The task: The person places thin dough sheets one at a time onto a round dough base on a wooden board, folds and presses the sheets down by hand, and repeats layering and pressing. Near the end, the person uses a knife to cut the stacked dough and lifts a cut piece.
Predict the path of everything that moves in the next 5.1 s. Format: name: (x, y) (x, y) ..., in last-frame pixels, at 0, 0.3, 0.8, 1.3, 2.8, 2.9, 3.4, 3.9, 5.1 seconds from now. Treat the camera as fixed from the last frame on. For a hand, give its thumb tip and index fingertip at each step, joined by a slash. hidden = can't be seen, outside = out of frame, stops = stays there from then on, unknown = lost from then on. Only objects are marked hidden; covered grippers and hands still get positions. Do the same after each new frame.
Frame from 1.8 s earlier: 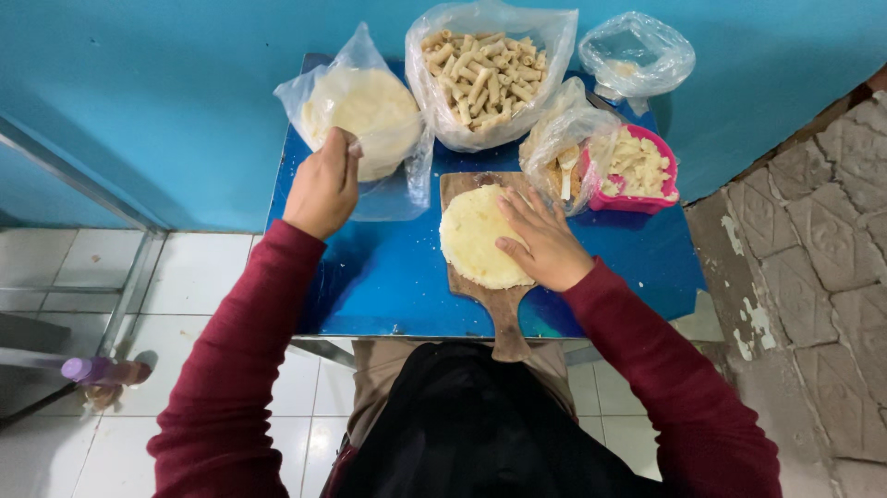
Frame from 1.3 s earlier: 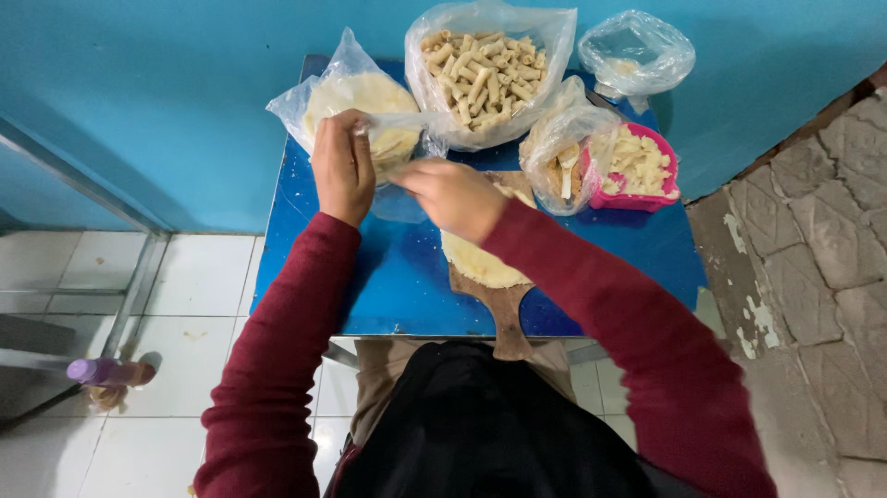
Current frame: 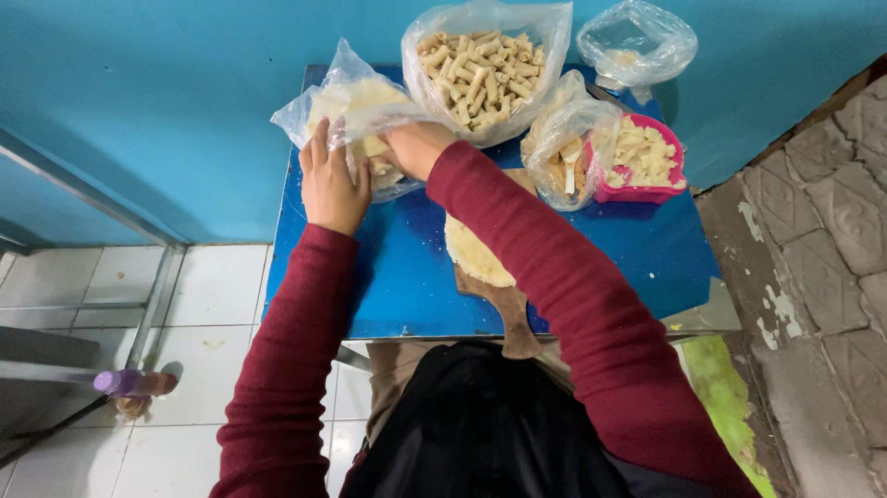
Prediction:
clear plastic bag of dough sheets: (355, 119) (353, 118) (352, 117) (332, 109) (363, 132) stops
small stack of round dough sheets: (363, 127) (362, 128) (372, 138) (419, 150) (489, 159) (495, 162) (513, 202) (509, 259) (520, 275)
left hand: (367, 156)/(342, 111) (368, 165)/(342, 109) (365, 171)/(333, 103) (380, 162)/(331, 109) (434, 141)/(477, 134) (423, 138)/(478, 132) (478, 168)/(511, 177) (476, 282)/(491, 303) (498, 333)/(512, 308)
right hand: (369, 152)/(367, 127) (368, 123)/(372, 125) (376, 183)/(374, 144) (452, 127)/(430, 113) (512, 165)/(521, 124) (522, 161)/(524, 130) (524, 172)/(540, 132) (507, 313)/(520, 294) (505, 322)/(521, 292)

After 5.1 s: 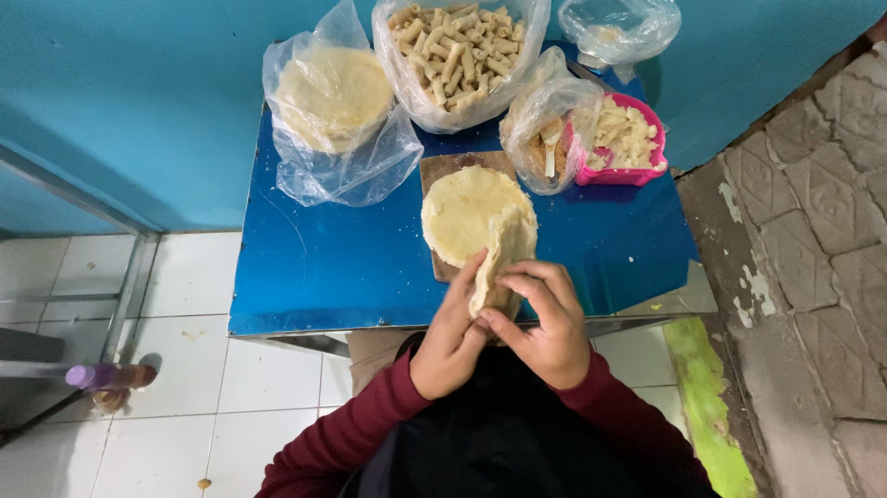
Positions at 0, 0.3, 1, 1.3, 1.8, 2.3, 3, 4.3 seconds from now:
small stack of round dough sheets: (502, 260) (494, 276) (496, 288) (490, 289) (495, 298) (450, 295) (347, 271) (358, 266)
thin round dough sheet: hidden hidden hidden (512, 278) (523, 296) (512, 302) (586, 248) (482, 221)
left hand: (480, 318)/(494, 293) (466, 302)/(468, 281) (468, 303)/(478, 302) (475, 309)/(467, 295) (490, 336)/(468, 294) (431, 295)/(452, 272) (292, 268)/(327, 242) (312, 270)/(339, 241)
right hand: (487, 308)/(502, 277) (487, 310)/(489, 286) (512, 308)/(518, 304) (502, 321)/(515, 308) (505, 317)/(506, 295) (541, 289)/(510, 267) (629, 237)/(588, 221) (489, 268)/(469, 235)

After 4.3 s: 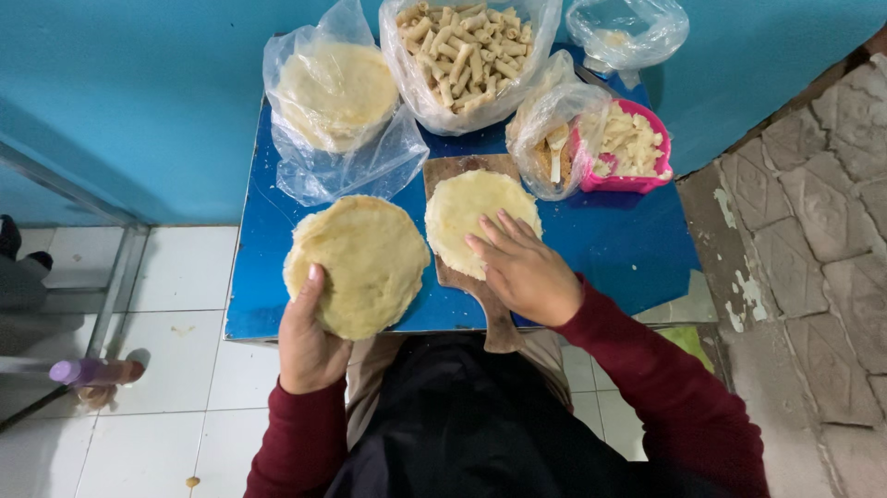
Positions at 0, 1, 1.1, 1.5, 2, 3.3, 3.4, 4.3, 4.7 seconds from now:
small stack of round dough sheets: (356, 266) (466, 273) (465, 274) (454, 274) (457, 309) (337, 274) (337, 274) (344, 274) (346, 274)
thin round dough sheet: hidden hidden hidden (489, 302) (505, 323) (481, 222) stops
left hand: (310, 269)/(337, 240) (407, 324)/(462, 270) (438, 332)/(466, 270) (453, 318)/(453, 274) (453, 321)/(458, 291) (279, 284)/(297, 252) (280, 283)/(299, 252) (290, 281)/(309, 254) (292, 281)/(311, 253)
right hand: (488, 270)/(469, 236) (471, 327)/(473, 315) (477, 326)/(478, 315) (503, 301)/(498, 299) (523, 311)/(500, 268) (470, 252)/(451, 205) (466, 257)/(447, 207) (517, 202)/(529, 201) (526, 200)/(531, 200)

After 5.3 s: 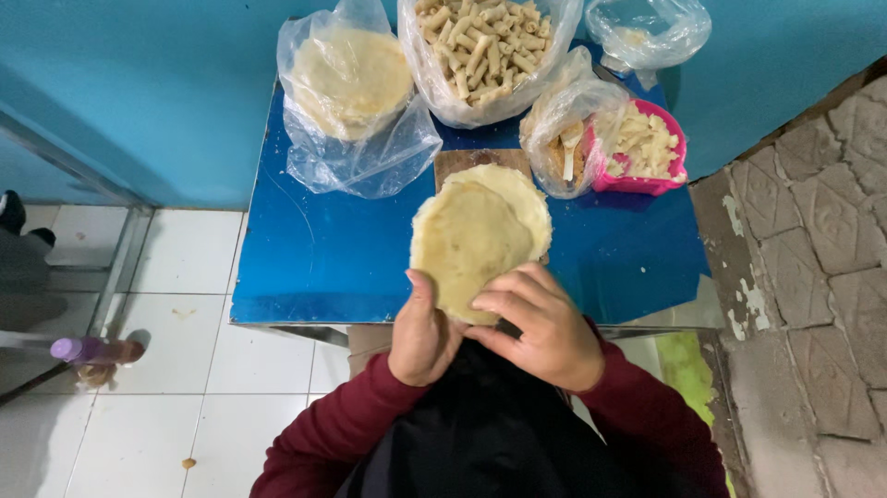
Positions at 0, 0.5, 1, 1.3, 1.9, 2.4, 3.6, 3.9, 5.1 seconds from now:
small stack of round dough sheets: (471, 252) (485, 261) (486, 287) (487, 311) (484, 315) (373, 175) (360, 177) (360, 177) (369, 182)
thin round dough sheet: hidden hidden (513, 303) (514, 299) (570, 273) (593, 263) (495, 202) (494, 209) (495, 212)
left hand: (411, 269)/(463, 240) (482, 318)/(479, 262) (483, 305)/(490, 269) (479, 306)/(493, 281) (461, 307)/(476, 283) (366, 187)/(294, 132) (450, 237)/(462, 229) (443, 240)/(461, 232) (346, 170)/(323, 153)
right hand: (473, 328)/(475, 303) (498, 304)/(501, 298) (488, 317)/(511, 282) (520, 292)/(514, 290) (623, 260)/(597, 247) (647, 249)/(617, 226) (538, 232)/(527, 222) (540, 240)/(527, 232) (545, 345)/(568, 313)

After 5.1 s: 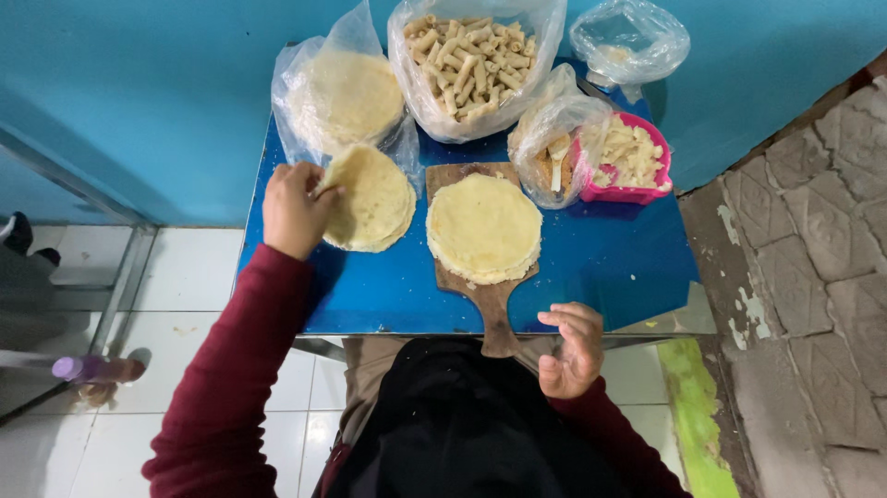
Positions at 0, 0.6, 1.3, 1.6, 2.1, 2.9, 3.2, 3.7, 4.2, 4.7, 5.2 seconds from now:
small stack of round dough sheets: (366, 198) (473, 268) (492, 311) (497, 320) (494, 342) (471, 356) (438, 352) (385, 341) (382, 328) stops
thin round dough sheet: hidden hidden (504, 296) (508, 297) (521, 303) (528, 313) (531, 291) (486, 221) stops
left hand: (344, 186)/(321, 170) (422, 239)/(456, 221) (482, 342)/(483, 258) (492, 335)/(489, 271) (481, 344)/(485, 280) (440, 321)/(469, 296) (398, 311)/(428, 293) (343, 301)/(373, 285) (346, 297)/(372, 276) stops
right hand: (542, 356)/(563, 323) (479, 328)/(486, 308) (523, 286)/(523, 284) (500, 308)/(507, 301) (541, 269)/(538, 279) (557, 272)/(547, 279) (569, 231)/(561, 241) (476, 234)/(476, 229) (481, 259)/(473, 249) (490, 227)/(484, 209) (444, 274)/(434, 217)

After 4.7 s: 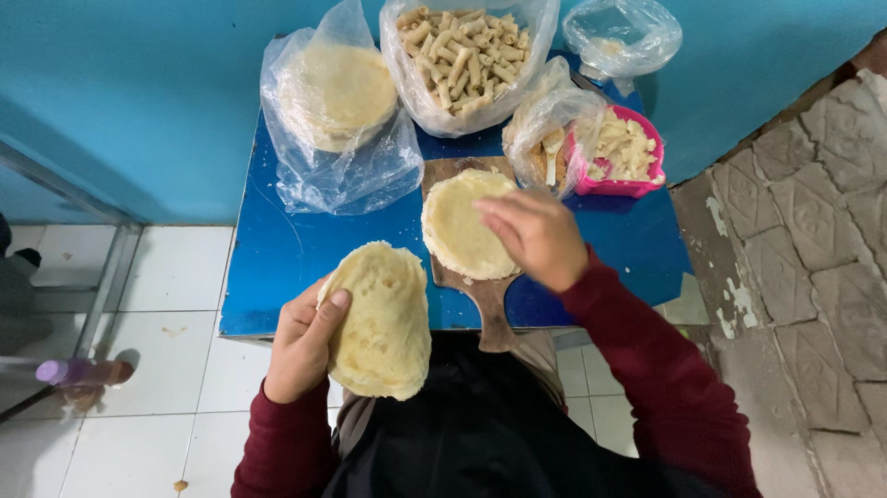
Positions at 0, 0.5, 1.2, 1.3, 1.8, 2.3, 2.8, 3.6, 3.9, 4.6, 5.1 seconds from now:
small stack of round dough sheets: (377, 320) (381, 319) (415, 281) (422, 282) (437, 282) (440, 280) (461, 308) (452, 330) (400, 317) (359, 302) (387, 293)
thin round dough sheet: hidden hidden hidden hidden hidden hidden (476, 287) (515, 293) (549, 245) (476, 220) (478, 220)
left hand: (340, 292)/(365, 268) (346, 294)/(370, 269) (402, 312)/(388, 247) (414, 324)/(391, 248) (440, 329)/(400, 243) (450, 328)/(407, 247) (456, 330)/(457, 275) (426, 328)/(442, 305) (372, 319)/(387, 288) (336, 307)/(346, 277) (367, 302)/(374, 276)
right hand: (485, 222)/(478, 204) (438, 269)/(427, 212) (438, 332)/(442, 303) (449, 319)/(453, 296) (465, 323)/(468, 305) (471, 317)/(468, 307) (490, 276)/(484, 278) (539, 245)/(526, 249) (583, 188)/(564, 187) (467, 242)/(462, 232) (457, 291)/(457, 266)

